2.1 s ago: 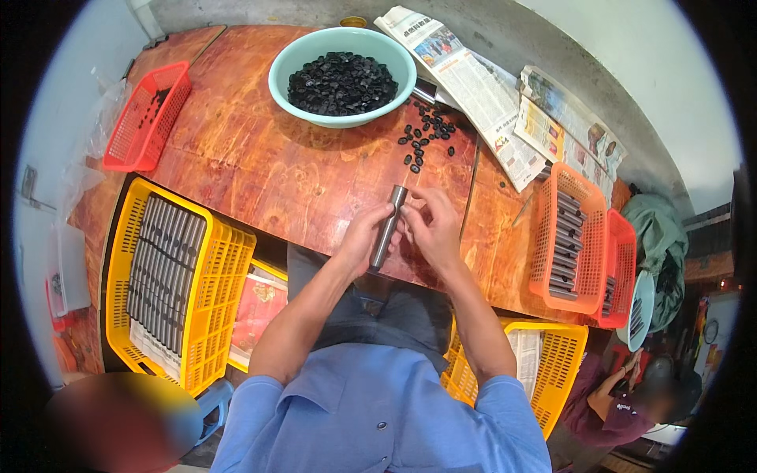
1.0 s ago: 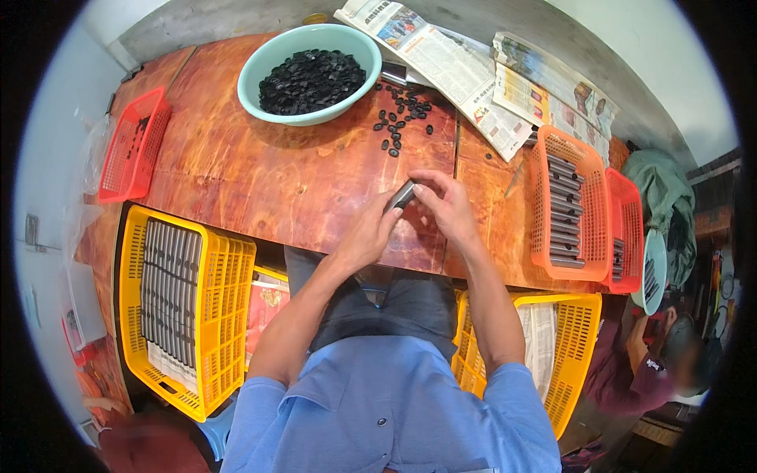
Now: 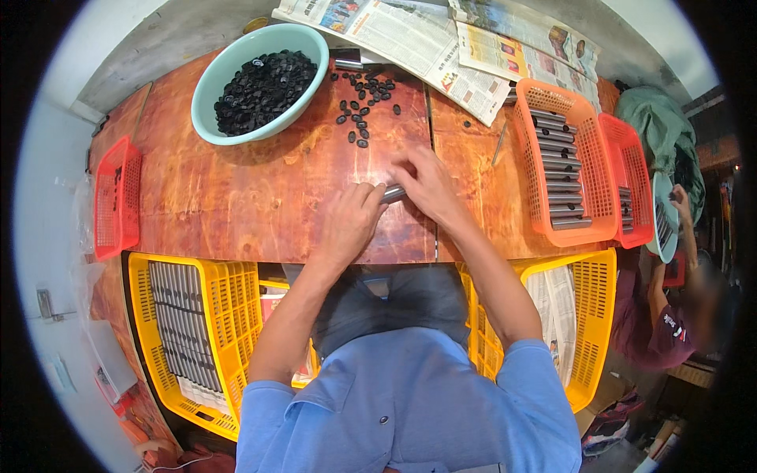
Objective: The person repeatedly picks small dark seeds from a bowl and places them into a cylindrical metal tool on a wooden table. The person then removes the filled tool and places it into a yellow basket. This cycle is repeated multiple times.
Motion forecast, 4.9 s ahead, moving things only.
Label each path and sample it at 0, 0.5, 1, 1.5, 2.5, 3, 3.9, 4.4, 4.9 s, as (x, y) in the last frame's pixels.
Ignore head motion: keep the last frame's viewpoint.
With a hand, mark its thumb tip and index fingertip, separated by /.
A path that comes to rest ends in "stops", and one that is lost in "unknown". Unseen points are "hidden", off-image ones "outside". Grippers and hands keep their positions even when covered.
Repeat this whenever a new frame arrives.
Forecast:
dark metal tube: (381, 197) (380, 202) (381, 198) (383, 197) (385, 201) (342, 172) (342, 179) (346, 173) (348, 171)
small black oval piece: (396, 109) (396, 109) (396, 109) (396, 109) (396, 109) (396, 109) (396, 109) (388, 96) (391, 130)
left hand: (384, 209)/(382, 189) (385, 210)/(380, 190) (383, 207)/(380, 189) (385, 206)/(381, 188) (383, 210)/(382, 189) (339, 153)/(349, 156) (343, 157)/(353, 157) (345, 157)/(356, 158) (345, 156)/(358, 146)
right hand: (393, 169)/(399, 163) (385, 153)/(396, 145) (386, 147)/(397, 143) (385, 150)/(397, 138) (384, 149)/(403, 128) (408, 135)/(408, 133) (401, 136)/(402, 121) (394, 102)/(390, 90) (396, 125)/(396, 121)

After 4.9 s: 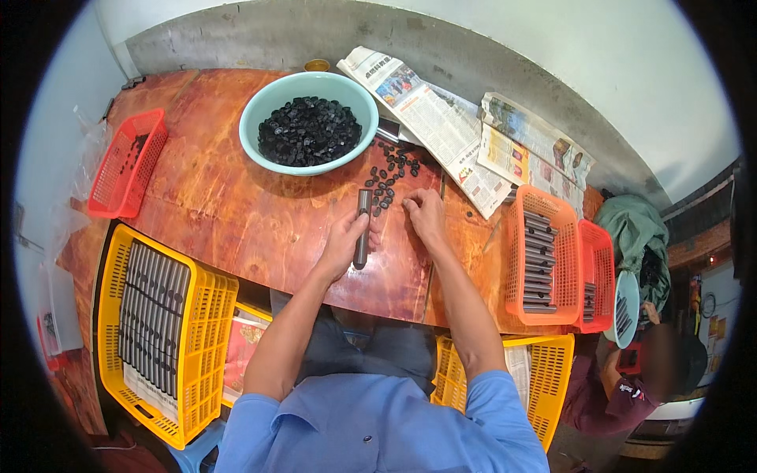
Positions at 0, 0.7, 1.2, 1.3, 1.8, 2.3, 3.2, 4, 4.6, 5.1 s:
dark metal tube: (362, 228) (364, 229) (367, 229) (368, 230) (369, 231) (370, 232) (374, 266) (383, 248) (390, 248) (392, 255)
small black oval piece: (406, 203) (413, 211) (409, 221) (409, 222) (403, 219) (374, 217) hidden hidden hidden hidden
left hand: (365, 215)/(375, 209) (366, 224)/(373, 209) (371, 223)/(373, 208) (372, 224)/(374, 207) (372, 223)/(375, 207) (371, 221)/(379, 206) (381, 241)/(392, 256) (385, 253)/(384, 248) (391, 258)/(393, 241) (390, 266)/(393, 248)
right hand: (409, 199)/(409, 195) (408, 211)/(418, 202) (409, 226)/(412, 212) (410, 225)/(414, 216) (407, 223)/(411, 215) (380, 223)/(381, 210) (393, 226)/(390, 231) (404, 230)/(399, 227) (413, 246)/(410, 236) (405, 224)/(411, 222)

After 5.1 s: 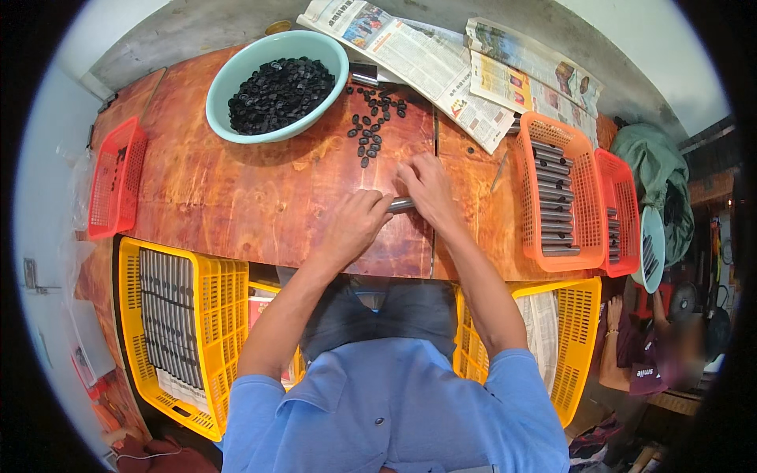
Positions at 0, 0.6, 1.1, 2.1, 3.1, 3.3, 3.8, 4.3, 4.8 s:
dark metal tube: (390, 207) (386, 212) (389, 210) (386, 208) (346, 199) (346, 203) (355, 202) stops
left hand: (389, 219)/(389, 199) (388, 221)/(386, 204) (387, 218)/(388, 202) (386, 215)/(386, 198) (336, 171)/(357, 178) (342, 172)/(361, 185) (346, 168)/(372, 180) stops
right hand: (400, 170)/(407, 167) (394, 166)/(404, 164) (400, 166)/(409, 165) (394, 162)/(407, 152) (414, 146)/(415, 152) (412, 148)/(413, 154) (410, 149)/(411, 153) stops

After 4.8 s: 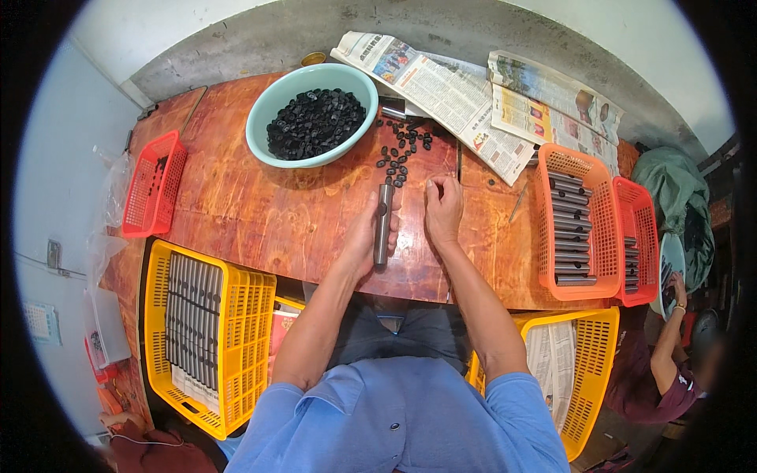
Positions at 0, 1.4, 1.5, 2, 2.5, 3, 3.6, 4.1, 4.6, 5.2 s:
dark metal tube: (383, 226) (371, 230) (375, 221) (367, 224) (368, 220) (370, 219) (370, 219) (372, 219) (370, 221) (386, 234)
small black oval piece: hidden hidden hidden hidden hidden hidden (415, 143) (427, 187) (417, 203) (416, 204)
left hand: (374, 194)/(394, 209) (374, 204)/(386, 217) (377, 196)/(389, 204) (355, 202)/(374, 205) (356, 197)/(373, 200) (360, 198)/(376, 201) (357, 196)/(376, 196) (361, 198)/(381, 196) (360, 199)/(380, 195) (377, 216)/(393, 212)
right hand: (431, 183)/(433, 184) (427, 186)/(429, 185) (427, 186)/(429, 186) (434, 156)/(431, 135) (426, 134)/(415, 126) (440, 143)/(430, 133) (420, 141)/(416, 135) (429, 184)/(428, 182) (424, 192)/(421, 183) (419, 206)/(419, 195)

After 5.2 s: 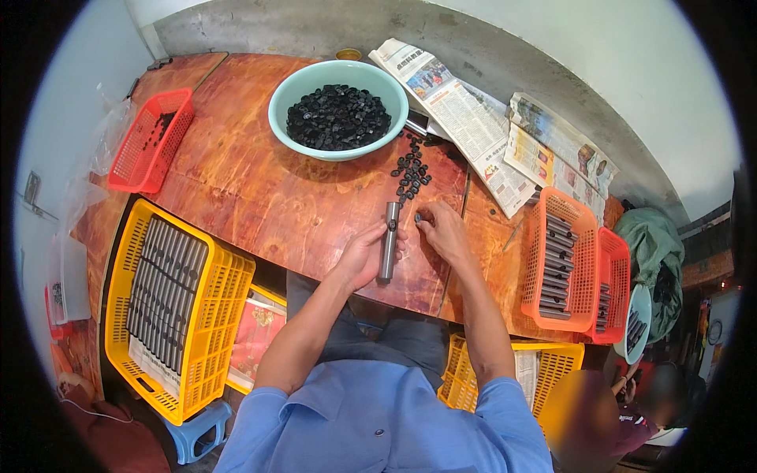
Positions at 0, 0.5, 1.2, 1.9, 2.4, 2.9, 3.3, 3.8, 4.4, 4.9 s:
dark metal tube: (388, 241) (392, 243) (390, 254) (399, 274) (408, 252) (404, 232) (408, 240) (407, 239) (404, 243) (401, 243)
small black oval piece: (419, 218) (405, 225) hidden hidden hidden hidden hidden hidden hidden hidden
left hand: (383, 222)/(398, 220) (387, 226)/(403, 219) (390, 233)/(401, 228) (409, 252)/(414, 270) (414, 254)/(412, 249) (406, 240)/(409, 224) (409, 249)/(411, 231) (407, 248)/(411, 230) (404, 251)/(408, 234) (403, 250)/(405, 234)
right hand: (422, 220)/(423, 210) (408, 233)/(411, 219) (399, 246)/(402, 233) (418, 245)/(419, 233) (429, 236)/(427, 223) (426, 232)/(423, 222) (430, 241)/(430, 231) (420, 200)/(428, 200) (419, 206)/(427, 206) (417, 206)/(428, 202)

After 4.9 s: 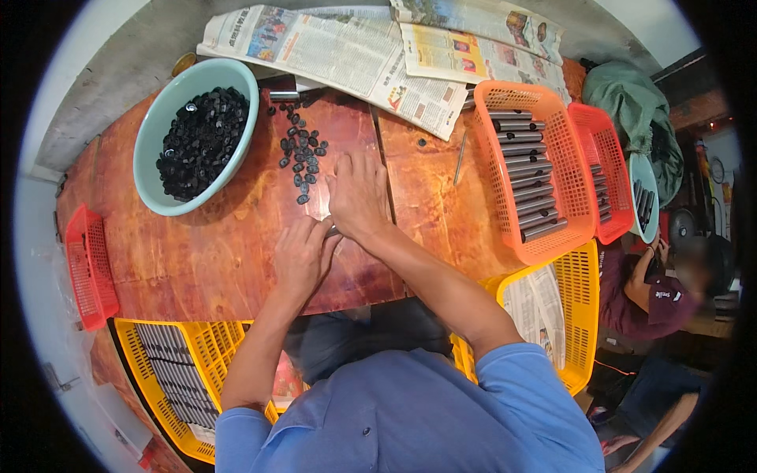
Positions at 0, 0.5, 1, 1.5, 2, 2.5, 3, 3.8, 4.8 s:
dark metal tube: (331, 231) (331, 227) (308, 216) (318, 253) (320, 255) (318, 251) (327, 242) stops
small black oval piece: hidden hidden hidden hidden hidden hidden (323, 230) (357, 206) (337, 209)
left hand: (338, 236)/(329, 220) (338, 234)/(332, 216) (319, 209)/(310, 202) (307, 221)/(332, 229) (307, 224)/(333, 232) (310, 222)/(330, 226) (322, 233)/(326, 210) stops
right hand: (330, 178)/(341, 166) (329, 172)/(340, 161) (349, 155)/(353, 156) (346, 158)/(351, 160) (346, 160)/(349, 163) (345, 161)/(349, 163) (325, 230)/(331, 219) (366, 202)/(367, 191) (346, 207)/(338, 198)

